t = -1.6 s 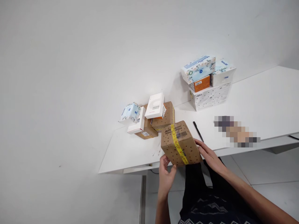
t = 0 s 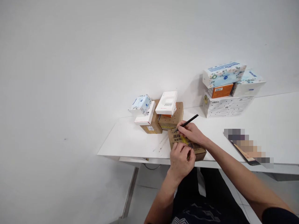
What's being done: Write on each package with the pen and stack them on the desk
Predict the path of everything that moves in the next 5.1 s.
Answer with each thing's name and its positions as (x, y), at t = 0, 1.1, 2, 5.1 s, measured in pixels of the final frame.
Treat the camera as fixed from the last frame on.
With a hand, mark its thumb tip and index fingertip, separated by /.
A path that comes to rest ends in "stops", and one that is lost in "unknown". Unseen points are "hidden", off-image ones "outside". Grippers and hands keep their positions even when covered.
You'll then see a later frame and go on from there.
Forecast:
black pen: (189, 121) (195, 121) (207, 139) hidden
smartphone with picture case: (246, 147) (246, 147) (247, 146) (201, 149)
right hand: (178, 127)/(178, 129) (184, 123)/(184, 127) (220, 141)/(224, 138) (205, 139)/(189, 138)

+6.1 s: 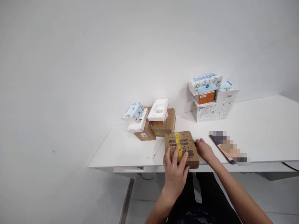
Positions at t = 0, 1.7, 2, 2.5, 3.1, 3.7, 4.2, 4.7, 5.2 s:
brown dotted cardboard box with yellow tape: (181, 148) (183, 112) stops
black pen: hidden (208, 137) (210, 138) (210, 139) (209, 145) (195, 149) (207, 146) (207, 146) (196, 146)
white and blue floral tissue pack: (206, 83) hidden (204, 86) (182, 149) (186, 152) (178, 151) (176, 147) (177, 147) (182, 148)
right hand: (195, 145)/(197, 145) (208, 144)/(208, 144) (209, 144)/(209, 145) (209, 144)/(210, 145) (207, 148)/(206, 147) (194, 151)/(193, 152) (204, 147)/(205, 146) (204, 147)/(205, 147) (196, 151)/(195, 152)

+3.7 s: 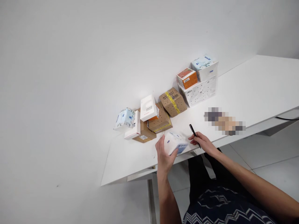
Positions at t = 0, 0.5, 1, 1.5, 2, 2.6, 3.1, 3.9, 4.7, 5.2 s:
black pen: (194, 134) (205, 127) (204, 127) (194, 131) (192, 133) (197, 130) (211, 116) (187, 124) (184, 126) (206, 113)
white and blue floral tissue pack: (175, 143) (173, 140) (175, 139) (180, 138) (181, 141) (183, 140) (183, 137) (179, 137) (178, 136) (182, 137)
left hand: (175, 149)/(163, 136) (176, 146)/(168, 144) (176, 145)/(158, 140) (172, 144)/(169, 140) (172, 145)/(177, 146) (188, 149)/(183, 140) (191, 143)/(187, 135) (189, 145)/(187, 140) stops
right hand: (194, 136)/(193, 138) (201, 129)/(202, 128) (201, 129)/(202, 129) (196, 135)/(195, 137) (193, 139)/(192, 140) (196, 133)/(195, 132) (207, 114)/(198, 121) (179, 129)/(181, 132) (178, 131)/(180, 134) (196, 117)/(196, 121)

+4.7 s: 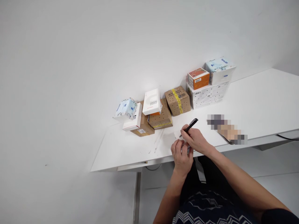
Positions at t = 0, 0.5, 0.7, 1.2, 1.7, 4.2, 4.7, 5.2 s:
black pen: (189, 128) (213, 118) (201, 127) (198, 127) stops
smartphone with picture case: (227, 129) (227, 129) (227, 129) (228, 128) (225, 129) (189, 148) (215, 137) (231, 126)
right hand: (181, 131)/(183, 134) (202, 120)/(201, 125) (199, 130)/(202, 130) (211, 127)/(216, 122) (217, 130)/(223, 123) (190, 138)/(177, 138) (222, 127)/(205, 125) (224, 127)/(227, 119)

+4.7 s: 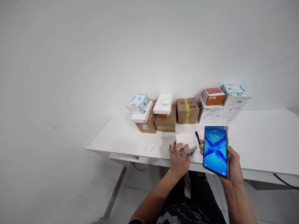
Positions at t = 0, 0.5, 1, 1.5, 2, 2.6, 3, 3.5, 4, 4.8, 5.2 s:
smartphone with picture case: (215, 152) (232, 150) (234, 153) stops
white and blue floral tissue pack: (186, 143) (186, 145) (189, 144) (185, 97) stops
small orange box: (213, 96) (213, 96) (213, 96) (213, 96) (214, 96) (212, 96) (189, 142) (180, 143) (180, 143) (183, 145) (183, 146)
left hand: (188, 154)/(187, 145) (190, 154)/(185, 136) (192, 148)/(195, 129) (187, 109)/(191, 98) (216, 103)/(217, 89) (219, 100)/(220, 86) (197, 140)/(191, 132) (180, 136)/(179, 138) (184, 154)/(172, 138) (185, 155)/(177, 140) (189, 156)/(178, 139)
right hand: (225, 145)/(209, 139) (225, 149)/(230, 142) (214, 146)/(215, 142) (209, 147)/(205, 147) (210, 146)/(206, 147) (212, 147)/(208, 148) (214, 148)/(210, 149) (213, 149)/(210, 149) (212, 148)/(210, 150) (213, 149)/(210, 150) (215, 150)/(213, 152)

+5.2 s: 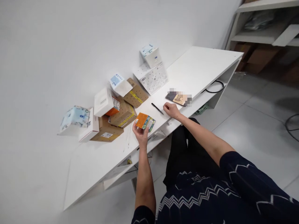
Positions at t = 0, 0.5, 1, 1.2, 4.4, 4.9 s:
black pen: (157, 108) (155, 109) (152, 109) (152, 109) (151, 108) (161, 111)
left hand: (149, 126)/(135, 121) (148, 127)/(132, 123) (146, 129)/(135, 121) (148, 134)/(132, 126) unknown
right hand: (165, 106)/(165, 109) (158, 113)/(157, 115) (148, 126)/(148, 121) (149, 125)/(149, 121) (158, 111)/(160, 112) (158, 111)/(158, 114)

